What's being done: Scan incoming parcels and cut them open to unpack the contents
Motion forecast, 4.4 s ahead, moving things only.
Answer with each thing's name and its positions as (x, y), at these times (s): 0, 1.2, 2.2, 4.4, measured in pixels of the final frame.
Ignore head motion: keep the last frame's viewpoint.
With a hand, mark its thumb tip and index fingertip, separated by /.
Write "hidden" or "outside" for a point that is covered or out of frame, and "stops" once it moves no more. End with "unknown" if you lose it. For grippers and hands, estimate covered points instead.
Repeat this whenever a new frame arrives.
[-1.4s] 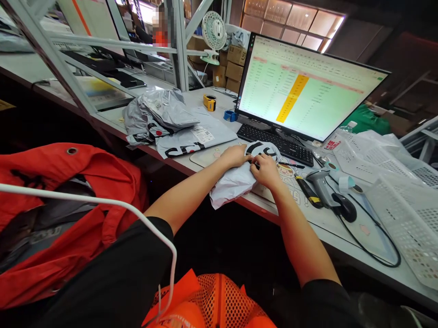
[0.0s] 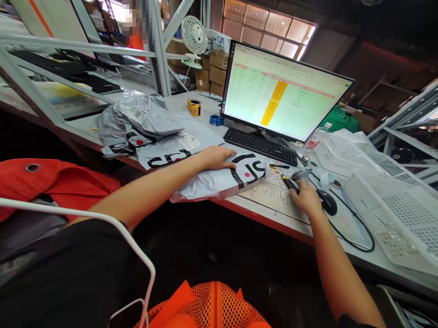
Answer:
small gray SF mailer bag: (222, 178) (228, 176) (210, 167) hidden
black and yellow utility knife: (292, 185) (294, 186) (291, 198) (291, 198)
left hand: (236, 166)/(236, 154) (222, 171)/(221, 156) (235, 174)/(229, 179) (143, 209)/(165, 201)
right hand: (289, 186)/(292, 179) (294, 192)/(292, 188) (220, 160)/(225, 162) unknown

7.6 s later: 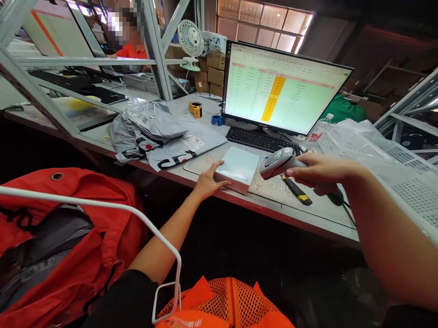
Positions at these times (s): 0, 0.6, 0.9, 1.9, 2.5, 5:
pale blue and pink product box: (237, 168) (238, 169) (239, 169) (236, 162) (241, 157) hidden
gray handheld barcode scanner: (284, 163) (310, 173) (310, 174) (311, 178) stops
left hand: (231, 182)/(224, 162) (229, 182)/(226, 159) (229, 181)/(226, 161) (224, 177)/(222, 158) (222, 173)/(215, 151) (146, 142)/(133, 124)
right hand: (287, 174)/(297, 177) (298, 164)/(302, 162) (290, 147)/(296, 145) (262, 138)/(260, 144) (255, 168)/(261, 151) (197, 155)/(190, 147)

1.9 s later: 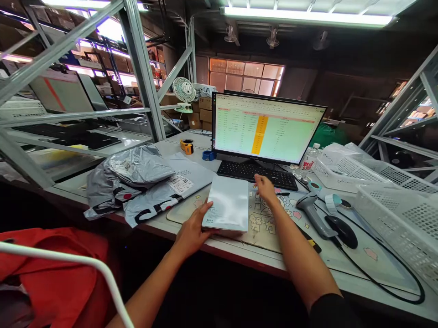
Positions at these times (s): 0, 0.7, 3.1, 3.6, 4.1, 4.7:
large flat gray mailer with red print: (172, 189) (172, 189) (168, 188) (189, 219) (197, 219) (196, 213)
bulky crumpled gray mailer: (129, 176) (129, 176) (120, 174) (128, 174) (126, 176) (121, 178)
left hand: (214, 226)/(211, 202) (211, 221)/(203, 195) (127, 190)/(116, 172) (108, 165)/(112, 159) (158, 175)/(142, 168) (214, 242)/(216, 222)
right hand: (254, 174)/(253, 180) (247, 217)/(251, 196) (185, 199)/(178, 191) (220, 242)/(214, 234) (214, 236)/(215, 205) (248, 199)/(250, 186)

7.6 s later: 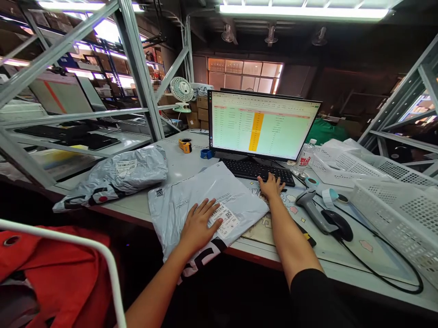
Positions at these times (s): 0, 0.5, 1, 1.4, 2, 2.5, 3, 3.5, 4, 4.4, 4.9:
black and yellow utility knife: (305, 234) (302, 229) (299, 224) (309, 215) (238, 232) (292, 215) (289, 227) stops
large flat gray mailer with red print: (205, 208) (205, 207) (205, 171) (236, 226) (226, 227) (226, 235) (225, 232) (229, 229) (225, 235) (222, 245) (229, 234)
left hand: (219, 219)/(220, 205) (210, 254)/(221, 222) (160, 191)/(162, 193) (193, 206)/(194, 196) (182, 207)/(183, 198) (213, 214)/(219, 204) (225, 216)/(226, 216) (222, 232)/(221, 237) (207, 277)/(192, 291) (218, 234)/(213, 246) (220, 240)/(223, 230)
right hand: (259, 177)/(270, 174) (279, 199)/(281, 191) (300, 226)/(299, 215) (318, 215)/(317, 204) (246, 222)/(240, 224) (297, 222)/(296, 209) (243, 199)/(242, 188) (225, 206)/(224, 198) (228, 205)/(226, 200) (214, 232)/(204, 213) (235, 213)/(231, 206)

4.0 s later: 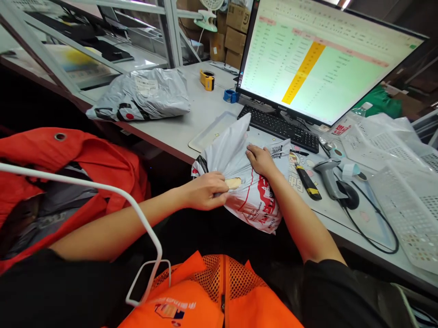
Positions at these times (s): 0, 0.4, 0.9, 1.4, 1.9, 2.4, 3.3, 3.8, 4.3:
black and yellow utility knife: (307, 180) (307, 180) (307, 180) (302, 176) (238, 157) (301, 184) (319, 194) stops
large flat gray mailer with red print: (243, 175) (241, 181) (244, 176) (244, 175) (242, 180) (248, 177) (248, 171) (244, 167) (232, 169)
left hand: (229, 198)/(215, 204) (244, 169)/(234, 179) (237, 178)/(241, 171) (240, 164)/(242, 153) (237, 178)/(229, 144) (241, 177)/(244, 158) (247, 171)/(248, 168) (257, 193)/(247, 196) (249, 239)/(222, 253)
right hand: (247, 152)/(245, 148) (233, 171)/(226, 153) (253, 161)/(250, 154) (304, 183)/(311, 175) (247, 160)/(240, 157) (313, 190)/(306, 180) (249, 167)/(242, 153) (249, 162)/(246, 158) unknown

